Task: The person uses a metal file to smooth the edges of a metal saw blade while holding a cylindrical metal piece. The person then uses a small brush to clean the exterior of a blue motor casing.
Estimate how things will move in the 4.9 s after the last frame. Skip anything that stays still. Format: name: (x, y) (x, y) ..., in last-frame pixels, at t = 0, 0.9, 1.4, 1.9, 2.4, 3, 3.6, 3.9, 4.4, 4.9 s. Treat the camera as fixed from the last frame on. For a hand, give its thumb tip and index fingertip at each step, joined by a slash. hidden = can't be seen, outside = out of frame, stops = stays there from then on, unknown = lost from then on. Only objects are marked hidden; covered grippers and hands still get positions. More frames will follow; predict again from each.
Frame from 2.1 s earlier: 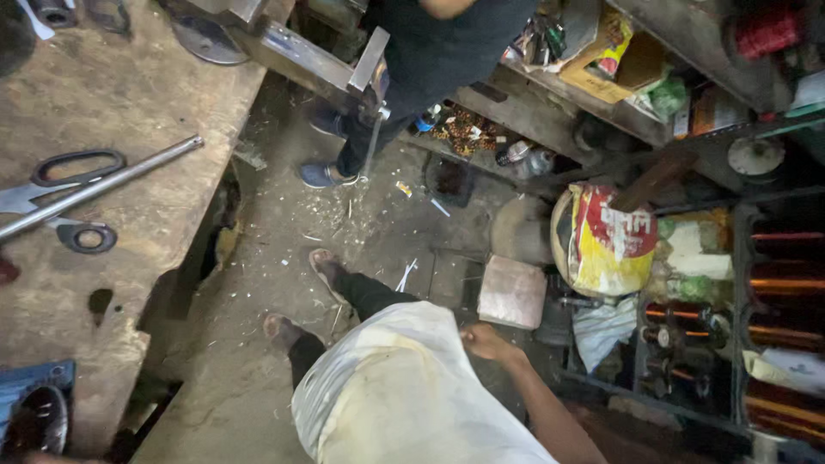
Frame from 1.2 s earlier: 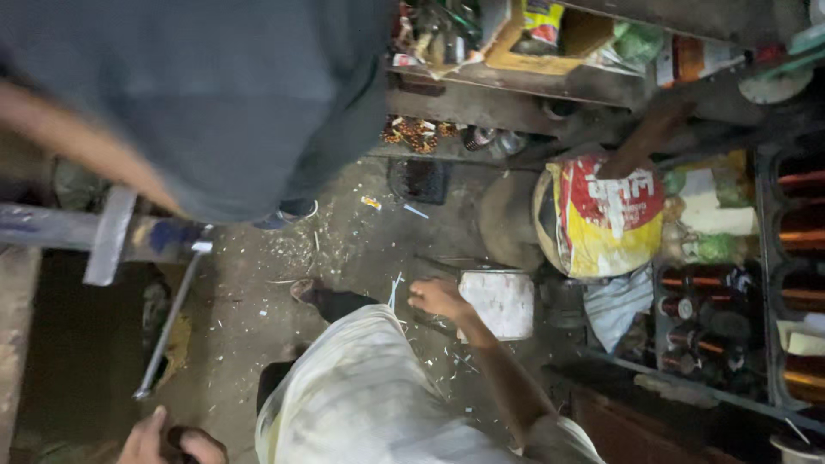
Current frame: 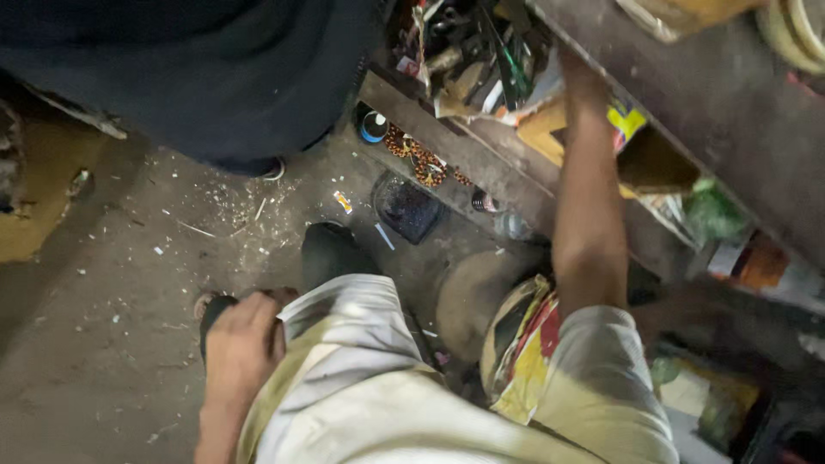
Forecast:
flat steel saw blade: hidden (343, 176) (296, 288) (262, 371) (288, 394) (289, 399) (296, 411) (312, 454) outside outside
hollow metal cylinder: hidden hidden hidden hidden hidden hidden (414, 230) (356, 318) (268, 373) outside
left hand: (277, 323)/(278, 303) (347, 223)/(364, 213) (282, 400)/(273, 385) (258, 388)/(280, 390) (290, 388)/(300, 405) (291, 386)/(300, 399) (292, 388)/(303, 391) (298, 401)/(311, 411) (253, 451)/(274, 441) outside
right hand: (526, 79)/(533, 81) (399, 234)/(396, 227) (403, 66)/(410, 46) outside outside outside (427, 235)/(407, 216) (365, 317)/(343, 322) (274, 395)/(256, 382) outside

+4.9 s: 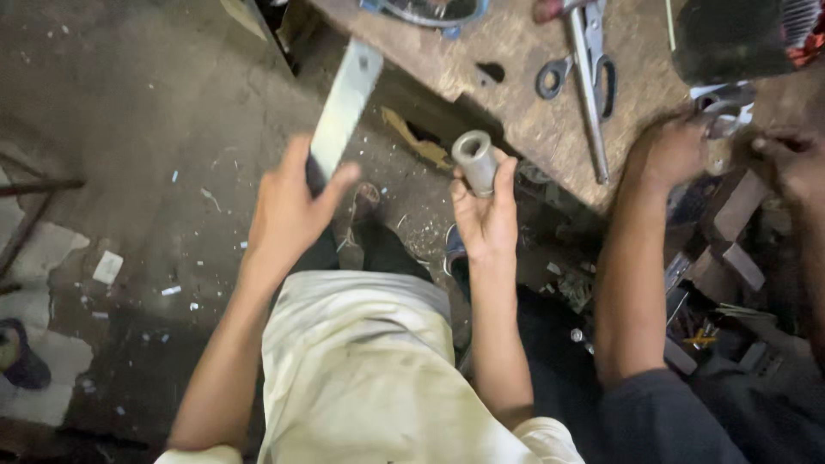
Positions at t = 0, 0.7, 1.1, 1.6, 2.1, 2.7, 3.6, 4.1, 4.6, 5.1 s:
flat steel saw blade: (322, 161) outside (359, 112) (342, 132) (364, 50) (374, 60) (369, 65) (351, 104) (373, 126) (402, 72)
hollow metal cylinder: (477, 162) outside (474, 40) (483, 39) (469, 46) (480, 15) (445, 8) (522, 11) outside (516, 49)
blue finned motor casing: (428, 8) (428, 8) (428, 8) (428, 8) (428, 8) (428, 8) (428, 8) (428, 8) outside outside
left hand: (353, 176)/(320, 154) outside (352, 127)/(337, 93) (364, 95)/(378, 109) (368, 7)/(399, 26) outside/(414, 12) outside/(402, 19) (356, 83)/(372, 92) (381, 105)/(398, 122) (402, 48)/(429, 61)
right hand: (507, 170)/(490, 154) outside (437, 34)/(468, 22) (451, 52)/(484, 15) (446, 70)/(485, 14) (459, 36)/outside (443, 36)/outside (472, 1)/outside outside (489, 58)/(543, 13)

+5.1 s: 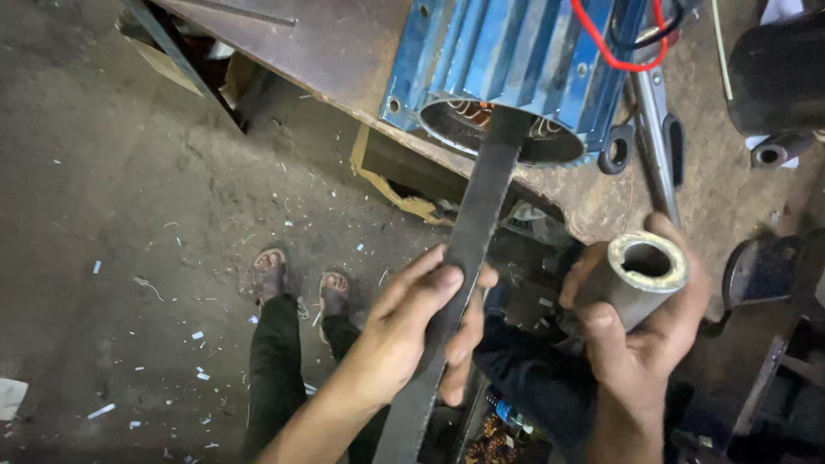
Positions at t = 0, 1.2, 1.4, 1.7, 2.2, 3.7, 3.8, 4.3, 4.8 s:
flat steel saw blade: (449, 303) (423, 277) (413, 286) (424, 298) (422, 291) (418, 309) (415, 309) (427, 296) (426, 296)
hollow metal cylinder: (629, 284) (571, 234) (548, 244) (601, 254) (616, 258) (608, 270) (604, 267) (608, 253) (544, 217)
left hand: (446, 270)/(486, 279) (436, 210)/(451, 233) (428, 229)/(454, 249) (426, 243)/(454, 270) (420, 225)/(458, 257) (419, 276)/(451, 294) (418, 267)/(451, 285) (425, 247)/(457, 272) (434, 243)/(457, 264)
right hand: (587, 294)/(662, 226) (527, 235)/(578, 177) (541, 272)/(617, 228) (579, 272)/(664, 244) (557, 253)/(634, 189) (573, 285)/(681, 267) (571, 288)/(676, 273) (565, 304)/(656, 270) (550, 257)/(604, 215)

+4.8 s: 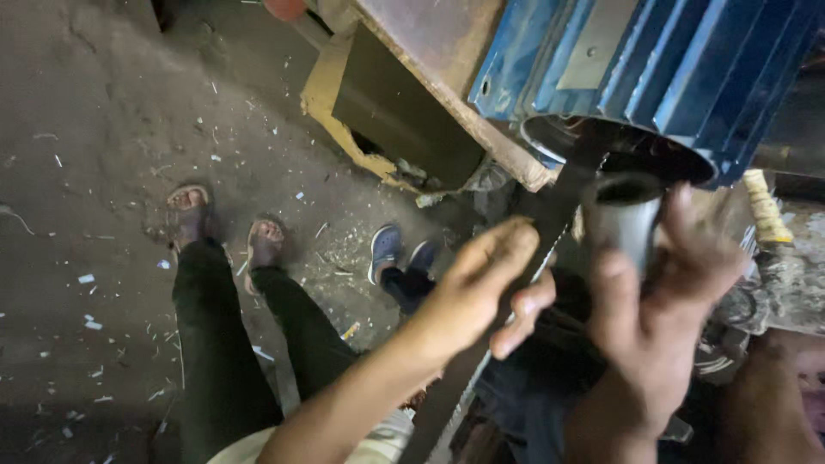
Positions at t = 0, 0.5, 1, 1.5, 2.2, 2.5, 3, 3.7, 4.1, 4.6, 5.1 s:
flat steel saw blade: (509, 296) (504, 306) (495, 336) (564, 290) (585, 296) (581, 282) (592, 279) (603, 276) (603, 271) (577, 271) (573, 272)
hollow metal cylinder: (621, 229) (627, 242) (623, 305) (684, 270) (704, 275) (689, 268) (680, 257) (680, 252) (694, 296) (623, 231) (626, 235)
left hand: (528, 245)/(542, 267) (521, 250)/(533, 272) (500, 344)/(508, 339) (570, 288)/(571, 287) (597, 290)/(590, 293) (592, 281)/(584, 280) (607, 280)/(596, 275) (615, 278)/(605, 275) (610, 274)/(605, 271) (584, 270)/(583, 269) (593, 263)/(589, 265)
right hand: (621, 266)/(690, 237) (640, 288)/(697, 245) (616, 332)/(660, 285) (679, 290)/(714, 277) (719, 313)/(720, 277) (703, 299)/(702, 270) (692, 287)/(691, 257) (712, 273)/(706, 241) (680, 298)/(689, 265) (672, 284)/(687, 250) (670, 291)/(689, 251)

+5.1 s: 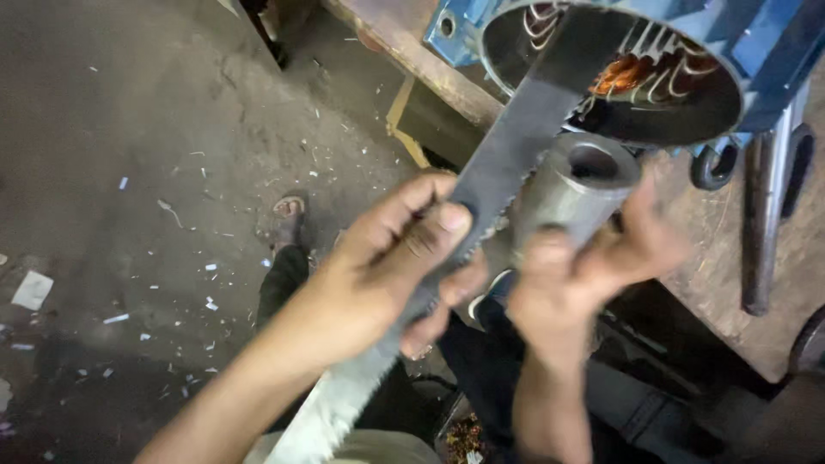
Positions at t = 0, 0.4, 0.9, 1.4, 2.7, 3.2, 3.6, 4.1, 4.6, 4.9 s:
flat steel saw blade: (451, 232) (424, 344) (472, 263) (494, 252) (510, 258) (509, 253) (456, 283) (441, 312) (469, 260) (478, 253)
hollow metal cylinder: (574, 196) (591, 282) (613, 269) (620, 197) (713, 274) (655, 281) (630, 278) (605, 263) (610, 243) (601, 225)
left hand: (467, 218)/(493, 229) (422, 356)/(449, 344) (475, 275)/(496, 244) (495, 261)/(517, 242) (508, 271)/(526, 252) (494, 270)/(516, 248) (455, 272)/(477, 265) (454, 324)/(463, 305) (483, 269)/(494, 226) (488, 267)/(495, 227)
right hand: (620, 277)/(699, 227) (575, 325)/(642, 263) (607, 308)/(666, 255) (633, 295)/(699, 245) (718, 320)/(763, 265) (607, 272)/(685, 224) (543, 236)/(626, 186) (625, 310)/(652, 240) (630, 284)/(651, 223) (627, 266)/(650, 211)

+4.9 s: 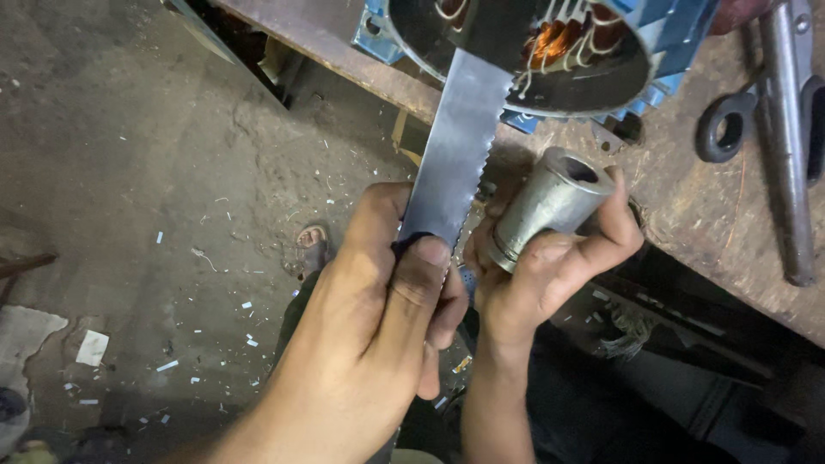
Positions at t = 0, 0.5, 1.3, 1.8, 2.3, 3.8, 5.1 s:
flat steel saw blade: (425, 245) (417, 248) (418, 252) (411, 222) (394, 293) (391, 156) (411, 369)
hollow metal cylinder: (549, 209) (581, 223) (558, 195) (519, 178) (681, 139) hidden (486, 345)
blue finned motor casing: (536, 26) (536, 26) (536, 26) (536, 26) (536, 26) outside (583, 56)
left hand: (431, 256)/(443, 221) (421, 258)/(439, 235) (423, 264)/(443, 247) (417, 226)/(443, 204) (397, 311)/(401, 304) (418, 182)/(387, 144) (409, 407)/(380, 353)
right hand: (569, 244)/(603, 191) (597, 265)/(626, 215) (586, 229)/(600, 177) (541, 222)/(579, 169) (630, 137)/(713, 103) (593, 0)/outside (428, 340)/(471, 313)

